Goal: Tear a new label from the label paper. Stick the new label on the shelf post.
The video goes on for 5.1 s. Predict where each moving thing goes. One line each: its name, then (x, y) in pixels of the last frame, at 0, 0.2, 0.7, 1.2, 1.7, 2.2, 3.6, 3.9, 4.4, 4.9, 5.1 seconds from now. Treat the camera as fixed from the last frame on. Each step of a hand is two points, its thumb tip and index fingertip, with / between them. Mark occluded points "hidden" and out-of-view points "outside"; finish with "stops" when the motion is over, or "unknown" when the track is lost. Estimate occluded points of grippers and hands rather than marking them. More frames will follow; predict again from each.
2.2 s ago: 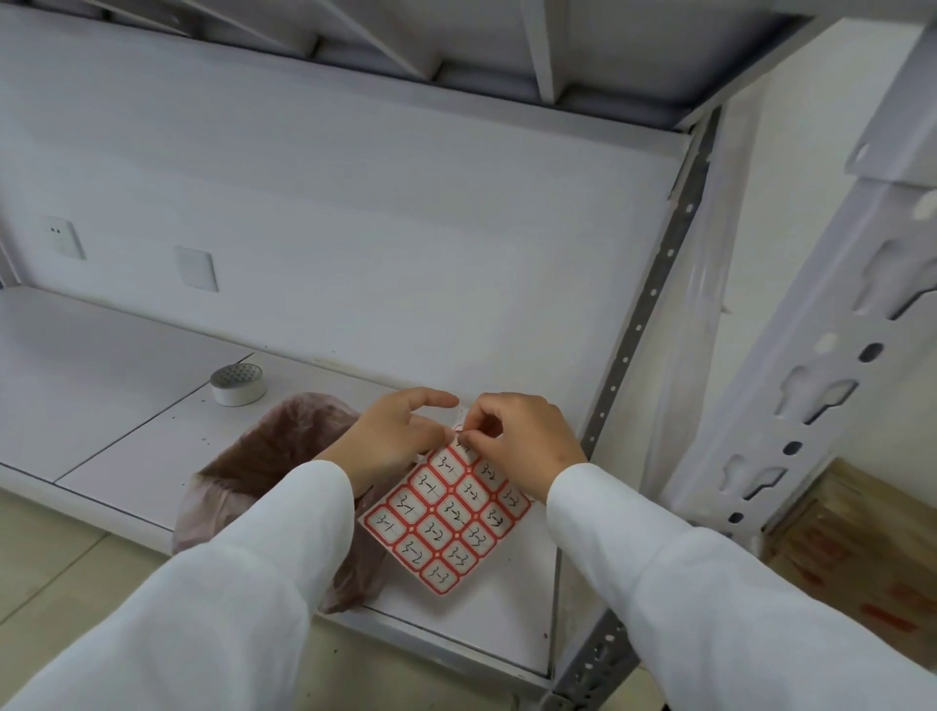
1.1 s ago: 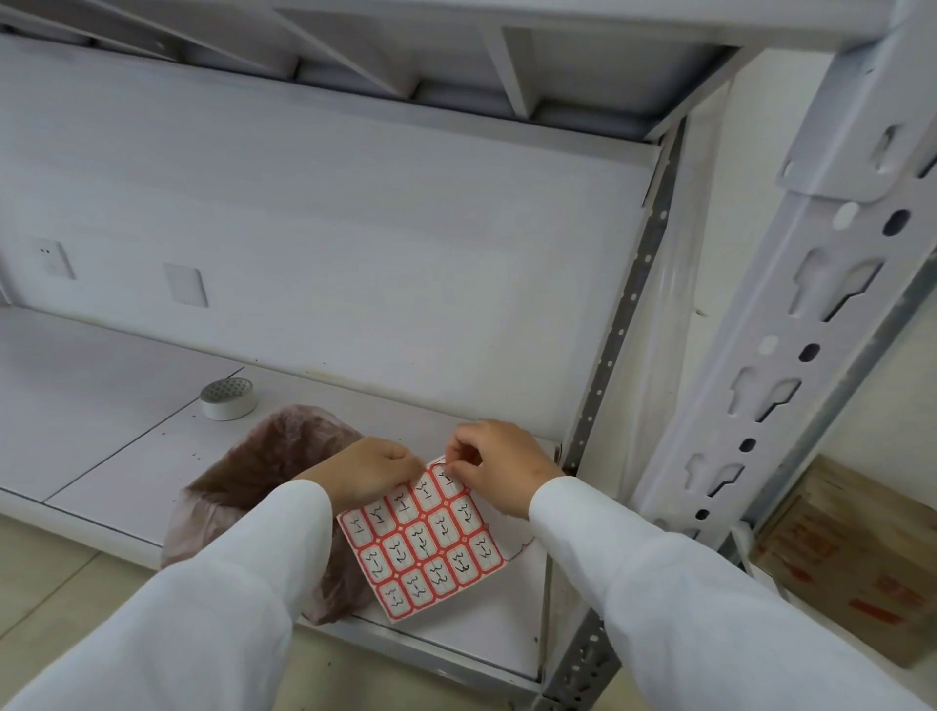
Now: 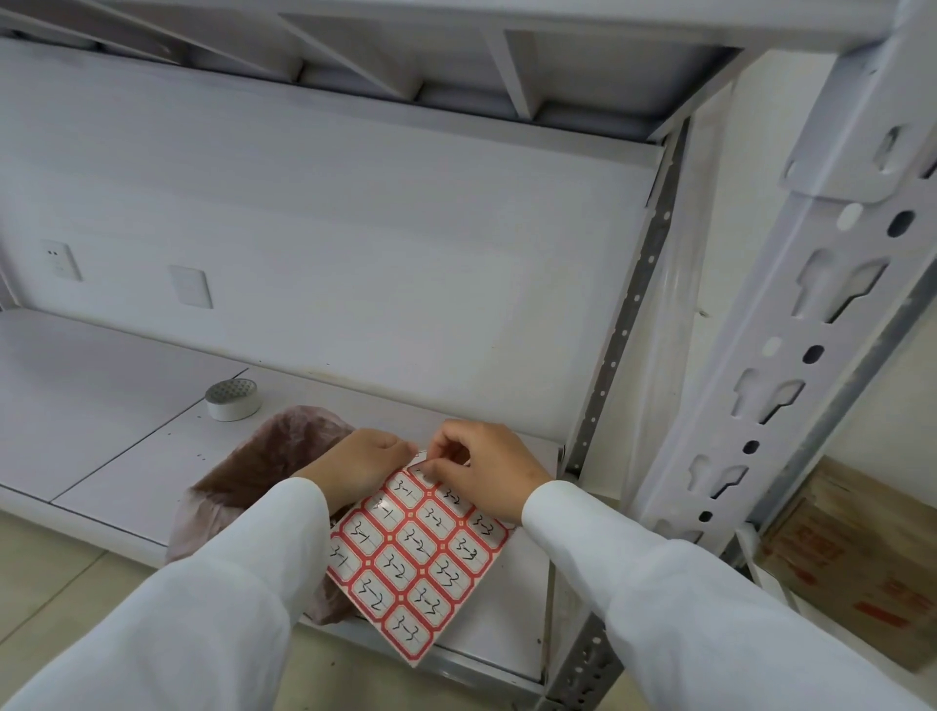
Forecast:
sheet of red-bordered labels: (420, 554) (421, 534) (412, 520) (439, 554) (455, 576) (453, 598) hidden hidden hidden hidden hidden
red-bordered label marked 3-1: (426, 474) (440, 465) (465, 417) (485, 451) (475, 466) (447, 405) hidden outside outside outside outside
left hand: (418, 442)/(411, 476) (430, 420)/(436, 467) (387, 447)/(395, 472) (421, 504)/(421, 506) (436, 492)/(431, 478) (430, 389)/(444, 398) outside outside outside outside outside
right hand: (420, 459)/(426, 462) (435, 445)/(438, 450) (475, 403)/(473, 407) (483, 449)/(485, 451) (481, 456)/(481, 468) (441, 386)/(450, 386) unknown

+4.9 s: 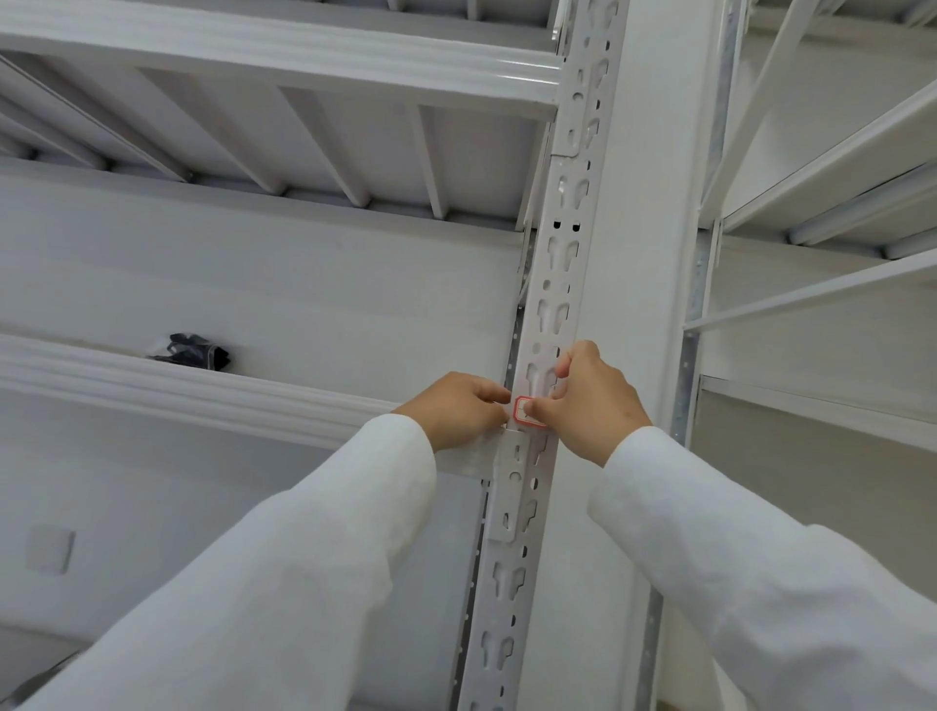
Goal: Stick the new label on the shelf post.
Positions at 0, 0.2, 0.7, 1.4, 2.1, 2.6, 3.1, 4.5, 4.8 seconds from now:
left hand: (507, 411)/(517, 398) (514, 409)/(522, 407) (527, 399)/(519, 416) (527, 396)/(519, 414) (534, 388)/(516, 408) (533, 416)/(516, 406) (538, 386)/(512, 407) (501, 412)/(513, 404) (507, 416)/(517, 406)
right hand: (519, 398)/(556, 373) (517, 396)/(555, 372) (518, 395)/(556, 373) (525, 393)/(560, 373) (527, 399)/(554, 374) (525, 408)/(551, 374) (529, 397)/(551, 374) (502, 395)/(523, 398) (539, 400)/(536, 395)

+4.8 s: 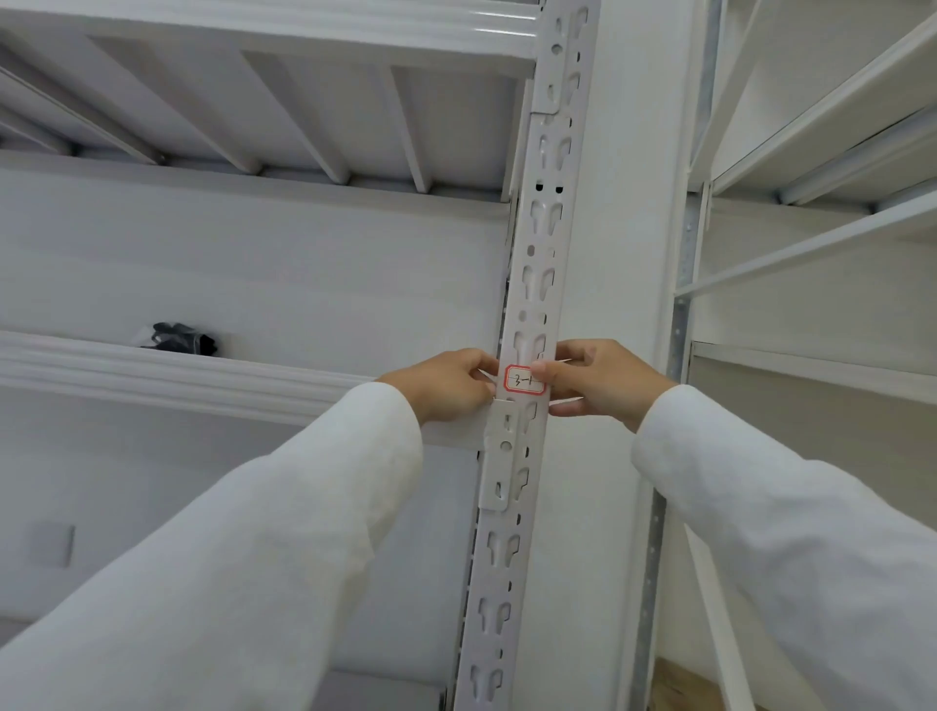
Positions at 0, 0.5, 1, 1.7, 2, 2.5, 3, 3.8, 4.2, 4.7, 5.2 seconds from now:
right hand: (526, 367)/(523, 362) (507, 381)/(519, 358) (530, 385)/(518, 361) (525, 390)/(516, 353) (527, 388)/(519, 354) (485, 369)/(509, 365) (525, 397)/(517, 363) (529, 386)/(515, 366) (489, 382)/(512, 375) (500, 354)/(518, 376) (527, 389)/(519, 365)

